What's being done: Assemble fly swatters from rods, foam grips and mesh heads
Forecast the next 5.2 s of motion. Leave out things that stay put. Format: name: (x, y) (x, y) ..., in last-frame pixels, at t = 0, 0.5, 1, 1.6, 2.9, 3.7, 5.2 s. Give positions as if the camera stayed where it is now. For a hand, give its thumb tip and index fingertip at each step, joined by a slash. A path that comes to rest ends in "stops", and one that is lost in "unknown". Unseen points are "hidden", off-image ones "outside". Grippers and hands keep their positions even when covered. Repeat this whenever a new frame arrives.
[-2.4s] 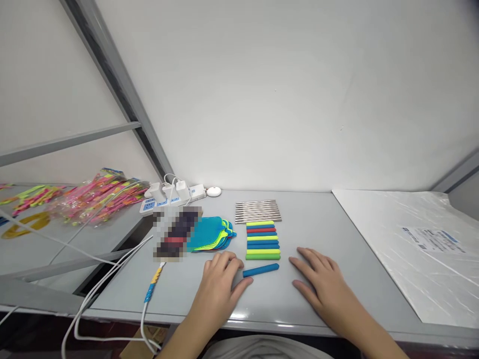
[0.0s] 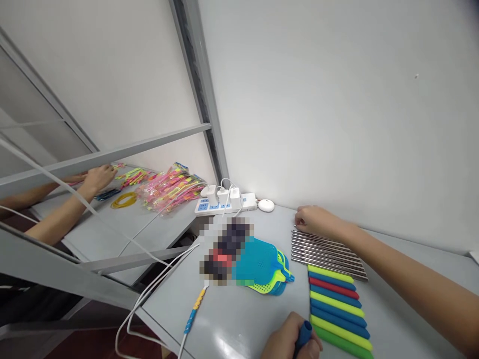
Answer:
blue foam grip: (308, 355) (310, 354) outside outside outside outside hidden
telescopic metal rod: (307, 231) (368, 233) (397, 325) (425, 357) outside outside (293, 290)
blue mesh swatter head: (257, 260) (257, 260) (257, 260) (257, 260) (257, 260) (257, 260) (358, 252)
right hand: (300, 224)/(301, 230) (384, 225)/(385, 219) outside outside outside outside (376, 251)/(384, 280)

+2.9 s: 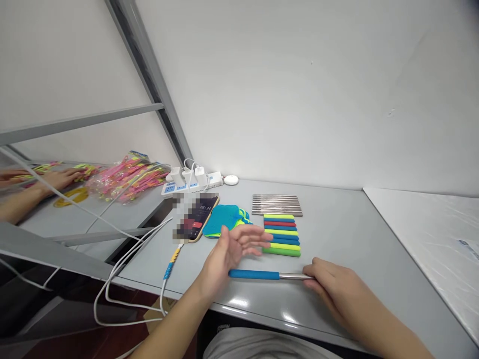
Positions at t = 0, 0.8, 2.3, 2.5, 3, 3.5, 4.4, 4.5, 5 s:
blue foam grip: (254, 274) (270, 288) hidden (245, 269) (283, 277) (280, 277) hidden hidden hidden
telescopic metal rod: (295, 276) (290, 281) (244, 235) (260, 248) (305, 269) (301, 270) (302, 279) (303, 279) (309, 270)
blue mesh swatter head: (223, 217) (223, 217) (281, 187) (327, 214) (390, 256) (379, 261) (375, 267) (379, 269) (362, 247)
left hand: (225, 227)/(265, 234) (288, 286)/(285, 301) (241, 251)/(246, 268) (254, 262)/(259, 276) (292, 279)/(291, 282) (290, 279)/(289, 282) (286, 286)/(289, 278) (286, 286)/(289, 276) (307, 290)/(310, 279)
right hand: (308, 282)/(303, 284) (297, 284)/(293, 281) (289, 183)/(295, 201) (326, 227)/(328, 242) (380, 263)/(371, 280) (361, 270)/(353, 296) (350, 277)/(357, 307) (353, 277)/(360, 309) (349, 253)/(346, 289)

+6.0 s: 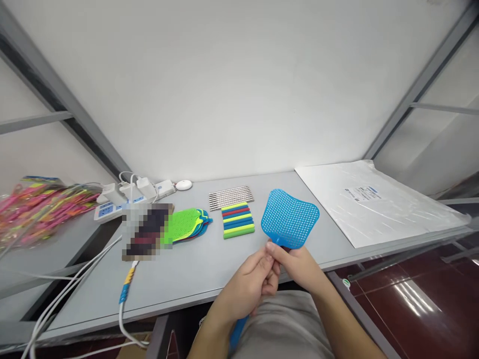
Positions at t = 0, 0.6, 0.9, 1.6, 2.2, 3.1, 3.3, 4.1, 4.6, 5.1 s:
blue foam grip: (239, 330) (246, 241) (225, 265) (150, 288) (172, 261) (136, 287) (192, 280) (121, 288) (179, 280) (133, 284)
telescopic metal rod: (274, 233) (281, 237) (263, 255) (254, 258) (266, 255) (270, 248) (308, 256) (299, 246) (327, 249) (325, 244)
blue mesh swatter head: (289, 218) (339, 234) (320, 245) (355, 239) (377, 258) (395, 224) (434, 243) (471, 222) (463, 231) (457, 211)
left hand: (271, 252)/(276, 273) (281, 258)/(284, 286) (271, 250)/(269, 273) (233, 252)/(238, 283) (245, 242)/(245, 271) (219, 248)/(215, 277) (253, 250)/(252, 274) (202, 250)/(194, 282) (239, 247)/(243, 274) (198, 245)/(197, 276)
right hand: (268, 243)/(276, 261) (301, 226)/(299, 246) (282, 242)/(284, 262) (313, 231)/(318, 258) (287, 246)/(294, 271) (334, 220)/(338, 247) (284, 241)/(290, 269) (336, 221)/(349, 249) (288, 236)/(297, 262) (313, 226)/(329, 250)

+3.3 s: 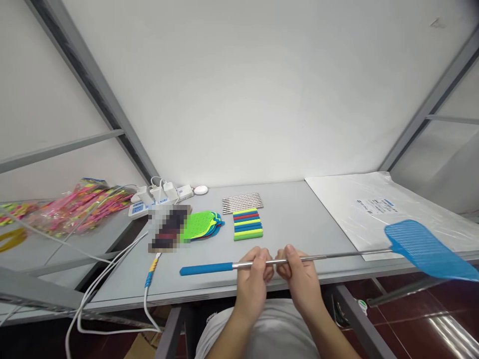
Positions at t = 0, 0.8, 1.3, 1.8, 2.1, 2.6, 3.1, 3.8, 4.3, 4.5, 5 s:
blue foam grip: (207, 268) (156, 264) (196, 267) (163, 263) (180, 264) (160, 257) (135, 265) (163, 257) (177, 261) (176, 264) (175, 270)
telescopic metal rod: (310, 258) (301, 247) (328, 253) (325, 247) (336, 240) (321, 238) (275, 246) (278, 243) (302, 240) (304, 240) (322, 242)
blue mesh swatter head: (428, 250) (459, 231) (456, 240) (447, 220) (452, 223) (454, 220) (419, 226) (401, 228) (430, 220) (434, 216) (456, 212)
left hand: (259, 247)/(258, 270) (216, 243)/(208, 269) (247, 244)/(250, 269) (213, 239)/(210, 265) (220, 241)/(230, 266) (228, 245)/(237, 249) (214, 246)/(229, 247) (223, 241)/(234, 243) (185, 247)/(206, 246) (189, 250)/(208, 244) (193, 253)/(214, 247)
right hand: (288, 243)/(293, 269) (339, 227)/(351, 255) (292, 239)/(301, 264) (316, 231)/(332, 255) (321, 228)/(330, 252) (306, 238)/(304, 241) (298, 236)/(298, 241) (299, 231)/(291, 240) (311, 228)/(305, 239) (313, 228)/(307, 241) (316, 234)/(308, 249)

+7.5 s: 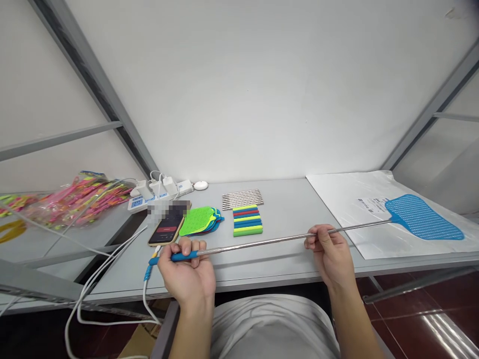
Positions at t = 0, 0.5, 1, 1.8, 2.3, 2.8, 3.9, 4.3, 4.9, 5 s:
blue foam grip: (177, 257) (195, 259) (181, 256) (182, 260) (166, 261) (206, 255) (262, 256) (265, 252) (307, 235) (310, 228)
telescopic metal rod: (295, 237) (299, 242) (286, 240) (274, 250) (258, 252) (271, 250) (293, 246) (290, 245) (305, 216) (304, 210)
blue mesh swatter head: (422, 217) (412, 222) (401, 221) (379, 237) (363, 241) (348, 247) (340, 234) (336, 237) (312, 176) (298, 179)
left hand: (177, 242)/(178, 254) (194, 245)/(201, 255) (175, 243)/(180, 251) (192, 243)/(199, 253) (160, 249)/(178, 254) (215, 242)/(230, 252) (253, 249)/(259, 255) (258, 255)/(268, 251) (285, 258)/(294, 254) (276, 252)/(283, 250)
right hand: (317, 229)/(312, 233) (304, 237)/(298, 240) (321, 231)/(320, 231) (291, 249)/(288, 244) (351, 234)/(312, 225) (320, 235)/(297, 222) (313, 229)/(290, 228) (311, 228)/(288, 228) (297, 229)/(296, 219) (302, 223)/(307, 213)

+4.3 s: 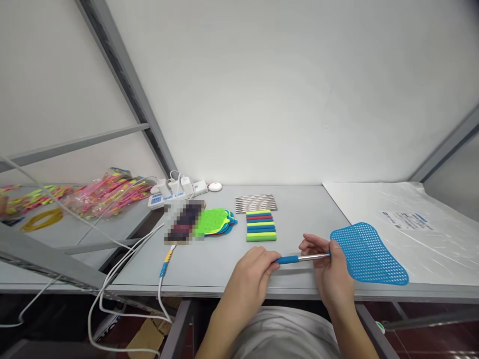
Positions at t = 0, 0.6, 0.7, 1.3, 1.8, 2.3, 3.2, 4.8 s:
blue foam grip: (281, 260) (326, 247) (329, 239) hidden hidden (334, 251) stops
telescopic metal rod: (312, 257) (327, 227) (324, 220) (317, 216) hidden hidden (314, 217) (314, 217)
blue mesh swatter head: (367, 254) (336, 184) (318, 186) (308, 200) (297, 194) stops
telescopic metal rod: (255, 195) (255, 195) (255, 195) (255, 195) (255, 195) (250, 195) (256, 228) hidden
left hand: (275, 264)/(286, 260) (304, 270)/(313, 267) (294, 262)/(301, 260) (255, 242)/(258, 241) (253, 242)/(257, 240) (249, 246)/(255, 240) (252, 245)/(257, 241) (254, 233)/(256, 228)
right hand: (332, 240)/(307, 238) (316, 239)/(315, 228) (321, 233)/(326, 222) (322, 223)/(320, 225) (291, 193)/(290, 192) (251, 194)/(251, 197) (265, 231)/(271, 236) unknown

